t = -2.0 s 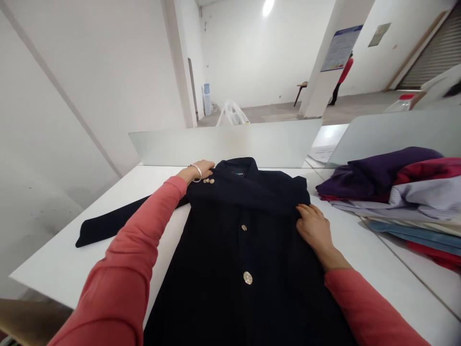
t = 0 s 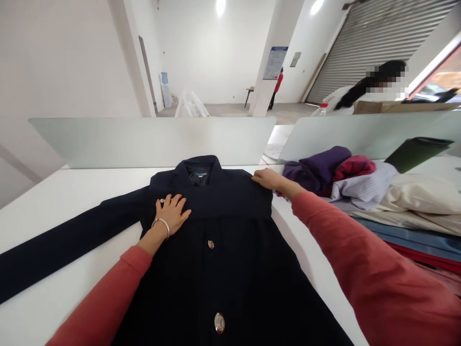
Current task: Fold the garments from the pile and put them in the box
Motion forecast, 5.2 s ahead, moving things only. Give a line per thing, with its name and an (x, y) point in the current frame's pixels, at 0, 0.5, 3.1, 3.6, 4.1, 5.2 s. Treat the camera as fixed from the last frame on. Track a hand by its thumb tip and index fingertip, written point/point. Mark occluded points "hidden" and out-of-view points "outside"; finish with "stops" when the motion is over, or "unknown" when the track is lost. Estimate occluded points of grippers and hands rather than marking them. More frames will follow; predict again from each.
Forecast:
navy blazer with gold buttons: (212, 256) (214, 255) (212, 312) (232, 332) (219, 270) (214, 262)
left hand: (188, 210)/(186, 200) (189, 211)/(186, 200) outside (73, 78)/(57, 62) (247, 157)/(243, 148) (163, 198)/(160, 189)
right hand: (252, 178)/(254, 181) (228, 199)/(229, 187) outside/(290, 303) outside/(302, 313) outside/(306, 316) (307, 305)/(286, 259)

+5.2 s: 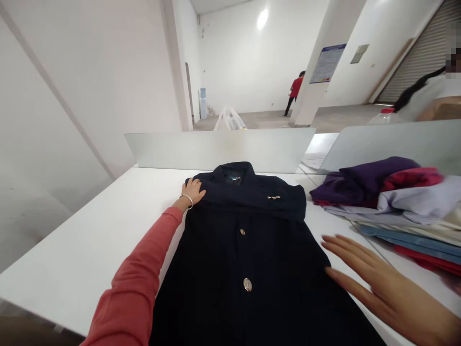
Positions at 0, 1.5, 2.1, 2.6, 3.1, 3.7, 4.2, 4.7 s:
navy blazer with gold buttons: (243, 252) (239, 248) (239, 256) (246, 275) (243, 276) (248, 313) outside (261, 254)
left hand: (205, 191)/(203, 184) (208, 194)/(208, 188) (207, 195)/(206, 187) (157, 238)/(158, 218) outside/(158, 331) outside outside (161, 183)/(161, 184)
right hand: (325, 278)/(312, 246) (265, 202)/(271, 193) (373, 248)/(370, 230) outside outside outside unknown

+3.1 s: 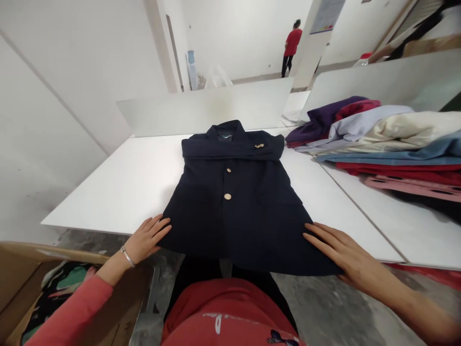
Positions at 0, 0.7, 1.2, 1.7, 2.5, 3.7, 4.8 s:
navy blazer with gold buttons: (229, 200) (230, 210) (231, 219) (236, 170) (236, 176) (235, 178) (236, 182)
left hand: (158, 245)/(172, 227) (135, 247)/(158, 231) (122, 216)/(130, 216) (159, 114)/(159, 116) (188, 140)/(187, 141) (225, 147)/(228, 144) (224, 147)/(229, 147)
right hand: (345, 262)/(303, 234) (367, 274)/(337, 253) unknown

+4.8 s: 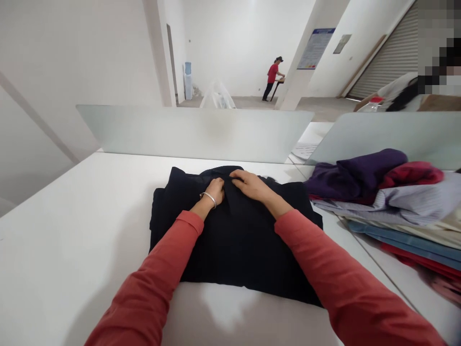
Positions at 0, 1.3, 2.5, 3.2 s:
navy blazer with gold buttons: (234, 235) (232, 227) (241, 219) (238, 219)
left hand: (222, 189)/(229, 189) (239, 199)/(237, 193) (227, 202)/(223, 193) (174, 206)/(157, 192)
right hand: (235, 182)/(229, 181) (230, 180)/(229, 180) (288, 204)/(290, 191) (299, 216)/(315, 211)

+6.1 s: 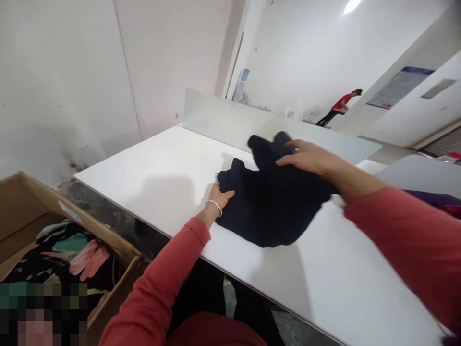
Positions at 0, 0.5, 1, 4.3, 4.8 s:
navy blazer with gold buttons: (268, 197) (249, 204) (256, 194) hidden hidden
right hand: (276, 162)/(284, 148) (229, 178)/(233, 173) (219, 214)/(222, 196) (407, 314)/(395, 311) (441, 324)/(423, 318)

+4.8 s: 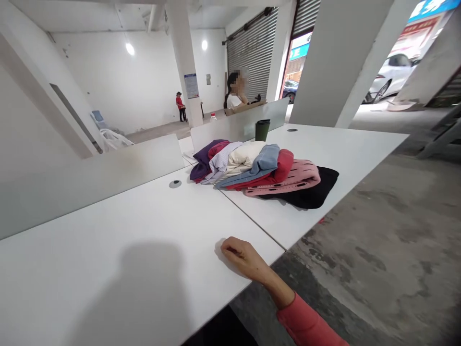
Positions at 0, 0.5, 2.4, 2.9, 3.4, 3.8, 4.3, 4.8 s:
purple garment: (203, 160) (203, 160) (159, 198) (151, 227) (162, 247) (192, 253) (184, 261) (186, 255)
right hand: (223, 250)/(221, 253) (208, 204)/(203, 193) unknown

